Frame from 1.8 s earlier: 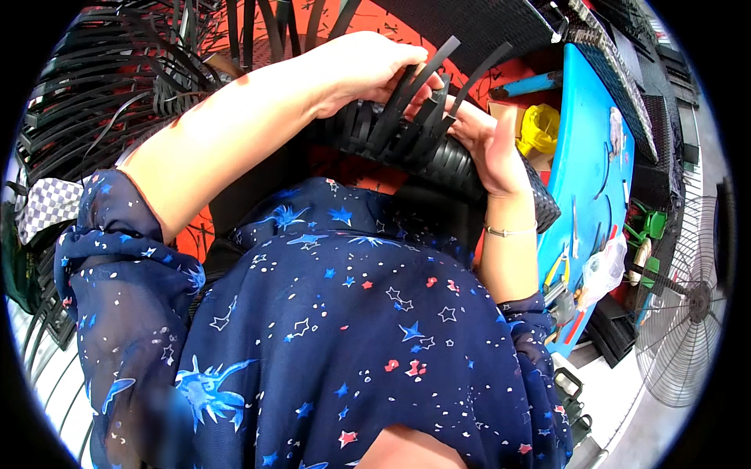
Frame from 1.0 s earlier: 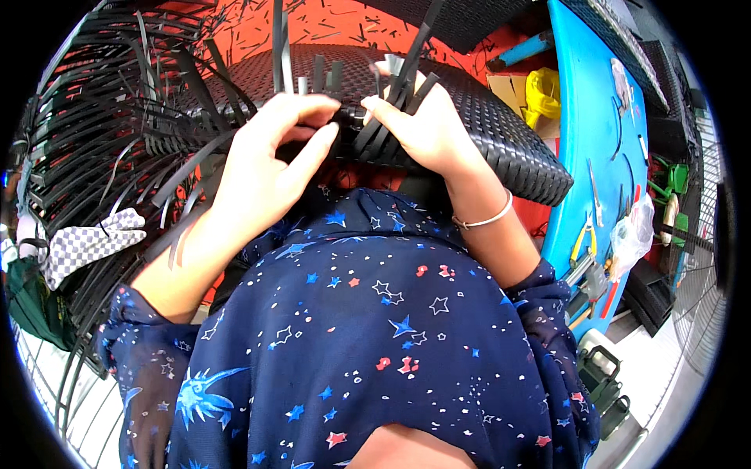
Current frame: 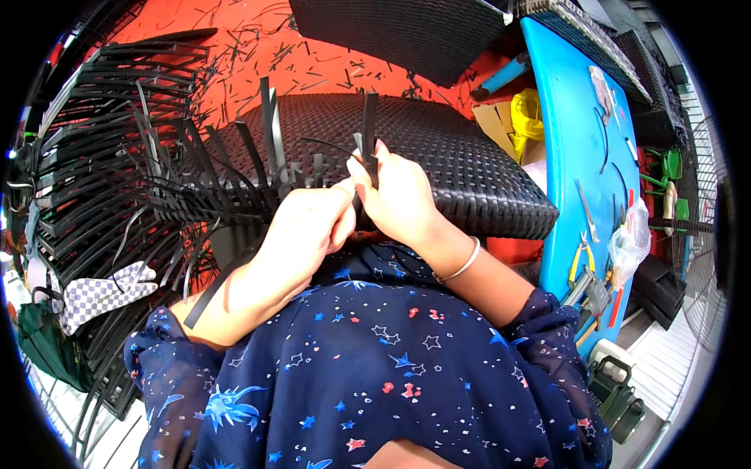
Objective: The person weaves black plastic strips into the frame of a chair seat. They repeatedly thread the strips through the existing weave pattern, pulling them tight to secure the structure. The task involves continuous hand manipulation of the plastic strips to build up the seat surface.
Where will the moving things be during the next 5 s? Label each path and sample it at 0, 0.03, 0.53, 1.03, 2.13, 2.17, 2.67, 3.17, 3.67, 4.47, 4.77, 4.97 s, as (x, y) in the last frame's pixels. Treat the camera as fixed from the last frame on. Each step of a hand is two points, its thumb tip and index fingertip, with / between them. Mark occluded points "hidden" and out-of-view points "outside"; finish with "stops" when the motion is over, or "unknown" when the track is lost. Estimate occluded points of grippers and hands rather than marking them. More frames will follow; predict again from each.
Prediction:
black woven chair seat: (358, 158) (359, 158) (353, 164) (359, 166) (347, 175) (348, 174) (349, 170) (371, 157) (387, 163) (343, 178) (333, 179) (325, 182)
bunch of black plastic strips: (367, 150) (367, 150) (374, 149) (377, 166) (377, 164) (378, 163) (372, 163) (368, 162) (347, 161) (367, 167) (345, 167) (359, 170)
left hand: (346, 178)/(328, 238) (346, 178)/(328, 239) (333, 177)/(336, 239) (337, 168)/(361, 151) (335, 262)/(345, 238) (326, 243)/(333, 219) (325, 199)/(325, 188) (333, 222)/(334, 218) (335, 205)/(326, 241) (324, 278)/(325, 272) (309, 241)/(310, 223) (310, 231)/(301, 208)
right hand: (350, 164)/(366, 156) (350, 164)/(365, 156) (349, 169)/(357, 170) (342, 210)/(334, 185) (341, 176)/(338, 199) (343, 175)/(339, 199) (343, 173)/(339, 196) (338, 177)/(336, 202) (326, 178)/(331, 200) (331, 185)/(328, 189) (317, 197)/(318, 188) (325, 186)/(323, 190)

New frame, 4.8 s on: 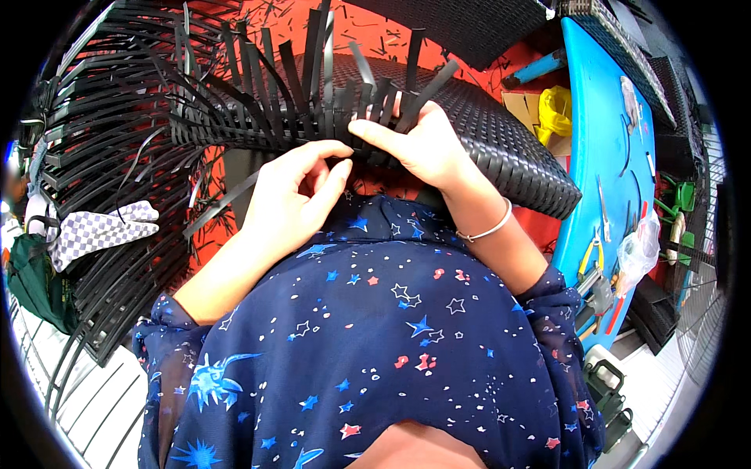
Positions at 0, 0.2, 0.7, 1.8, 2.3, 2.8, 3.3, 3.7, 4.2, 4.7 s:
black woven chair seat: (375, 113) (367, 114) (402, 108) (404, 117) (391, 116) (385, 117) (416, 113) (433, 112) (436, 114) (441, 117)
bunch of black plastic strips: (390, 103) (404, 107) (404, 109) (394, 110) (398, 111) (410, 112) (403, 106) (382, 97) stops
left hand: (342, 169)/(346, 153) (344, 161)/(339, 137) (367, 199)/(377, 165) (369, 131)/(368, 172) (368, 96)/(367, 85) (345, 156)/(343, 134) (349, 167)/(345, 156) (349, 195)/(355, 181) (342, 138)/(338, 164) (350, 119)/(342, 146)
right hand: (357, 126)/(358, 121) (368, 116)/(363, 122) (374, 112)/(376, 138) (366, 114)/(368, 145) (361, 128)/(351, 126) (372, 116)/(366, 129) (372, 111)/(366, 128) (359, 108)/(360, 131) stops

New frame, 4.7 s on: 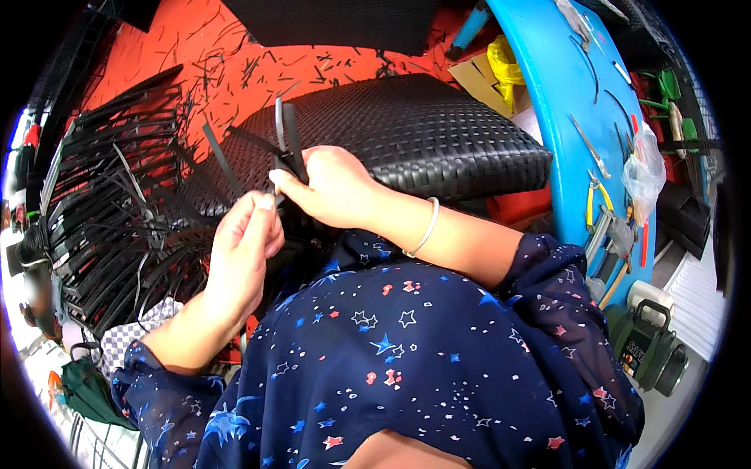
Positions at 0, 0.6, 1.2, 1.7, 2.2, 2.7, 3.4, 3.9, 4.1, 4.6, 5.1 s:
black woven chair seat: (352, 147) (289, 185) (281, 186) (289, 182) (340, 153) (330, 155) (299, 181) (303, 175) (298, 175) (317, 167) (321, 167)
bunch of black plastic strips: (291, 157) (292, 176) (304, 166) (311, 159) (287, 180) (281, 177) (304, 171) (306, 167) (302, 169) stops
left hand: (268, 197)/(272, 223) (256, 190)/(259, 185) (277, 218)/(271, 206) (280, 220)/(291, 223) (254, 201)/(247, 256) (233, 183)/(246, 237) (244, 250)/(260, 223) (272, 256)/(276, 226) (262, 251)/(260, 210) (261, 215)/(266, 201) (267, 219)/(256, 205)
right hand: (272, 181)/(294, 190) (278, 206)/(281, 205) (283, 191)/(286, 199) (286, 183)/(292, 197) (286, 206)/(299, 207) (276, 211)/(280, 214) (279, 201)/(281, 204) (282, 198)/(284, 201) (281, 201)/(282, 204) (278, 204)/(283, 209) (282, 206)/(287, 209)

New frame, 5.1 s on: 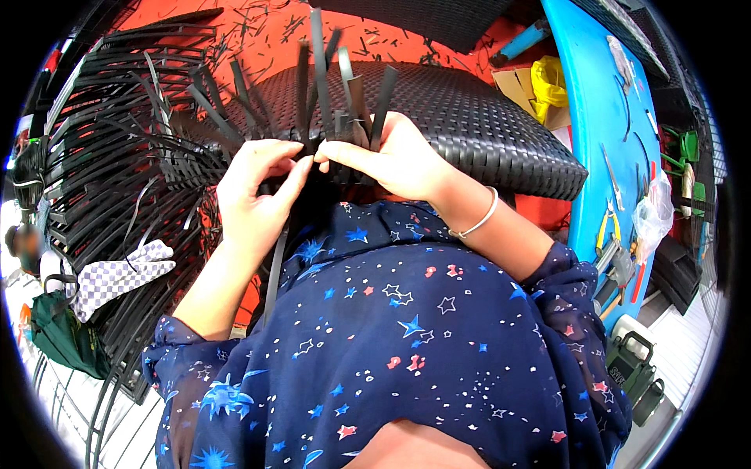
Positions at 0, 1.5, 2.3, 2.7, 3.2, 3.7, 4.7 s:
black woven chair seat: (378, 123) (400, 118) (400, 123) (363, 124) (353, 124) (354, 127) (403, 118)
bunch of black plastic strips: (354, 122) (343, 118) (337, 118) (359, 122) (359, 123) (359, 121) (342, 120)
left hand: (305, 164)/(297, 146) (307, 123)/(303, 160) (281, 118)/(288, 156) (279, 87)/(302, 109) (289, 75)/(314, 93) (295, 171)/(304, 152) (291, 148)/(296, 163)

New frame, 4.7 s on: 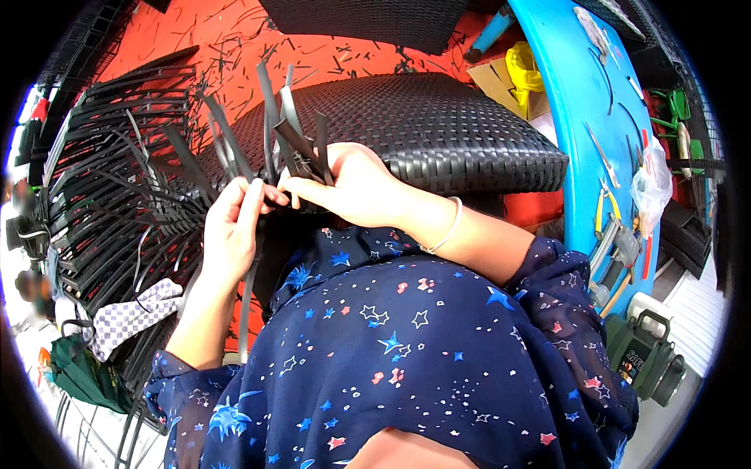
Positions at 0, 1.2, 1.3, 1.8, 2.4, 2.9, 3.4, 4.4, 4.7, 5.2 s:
black woven chair seat: (361, 141) (375, 138) (371, 142) (345, 155) (331, 163) (343, 146) (335, 144) (398, 108) (347, 136) (320, 156)
bunch of black plastic strips: (303, 155) (284, 160) (288, 155) (302, 159) (413, 117) (383, 108) (356, 117) (271, 167) (292, 137) (313, 125)
left hand: (261, 188)/(270, 200) (259, 184)/(248, 224) (255, 175)/(248, 218) (264, 163)/(281, 161) (303, 199)/(290, 158) (266, 198)/(249, 176) (311, 193)/(301, 191) (263, 211)/(253, 279) (237, 174)/(272, 205) (256, 168)/(264, 150)
right hand: (289, 189)/(294, 195) (285, 190)/(290, 190) (286, 192)/(292, 192) (288, 201)/(286, 198) (369, 130)/(375, 157) (347, 126)/(358, 154) (321, 144)/(336, 171) (280, 198)/(289, 179) (284, 183)/(291, 174) (292, 157)/(291, 171)

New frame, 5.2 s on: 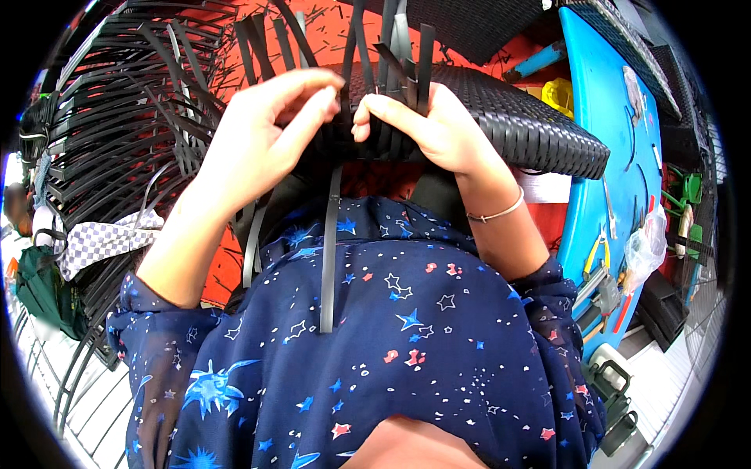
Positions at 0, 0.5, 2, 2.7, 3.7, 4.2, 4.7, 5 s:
black woven chair seat: (393, 113) (404, 113) (420, 102) (395, 114) (407, 113) (402, 112) (405, 113) (414, 116)
bunch of black plastic strips: (397, 82) (402, 78) (361, 77) (391, 80) (375, 77) (387, 76) stops
left hand: (325, 101)/(335, 88) (351, 113)/(348, 109) (334, 70)/(338, 104) (331, 184)/(360, 163) (355, 112)/(360, 159) (364, 66)/(345, 88) (325, 127)/(315, 113) (310, 113)/(278, 92)
right hand: (368, 103)/(357, 117) (375, 96)/(367, 117) (336, 124)/(330, 127) (367, 100)/(359, 117) (357, 102)/(357, 122) (358, 106)/(346, 100) (352, 103)/(348, 111) (349, 104)/(348, 114)

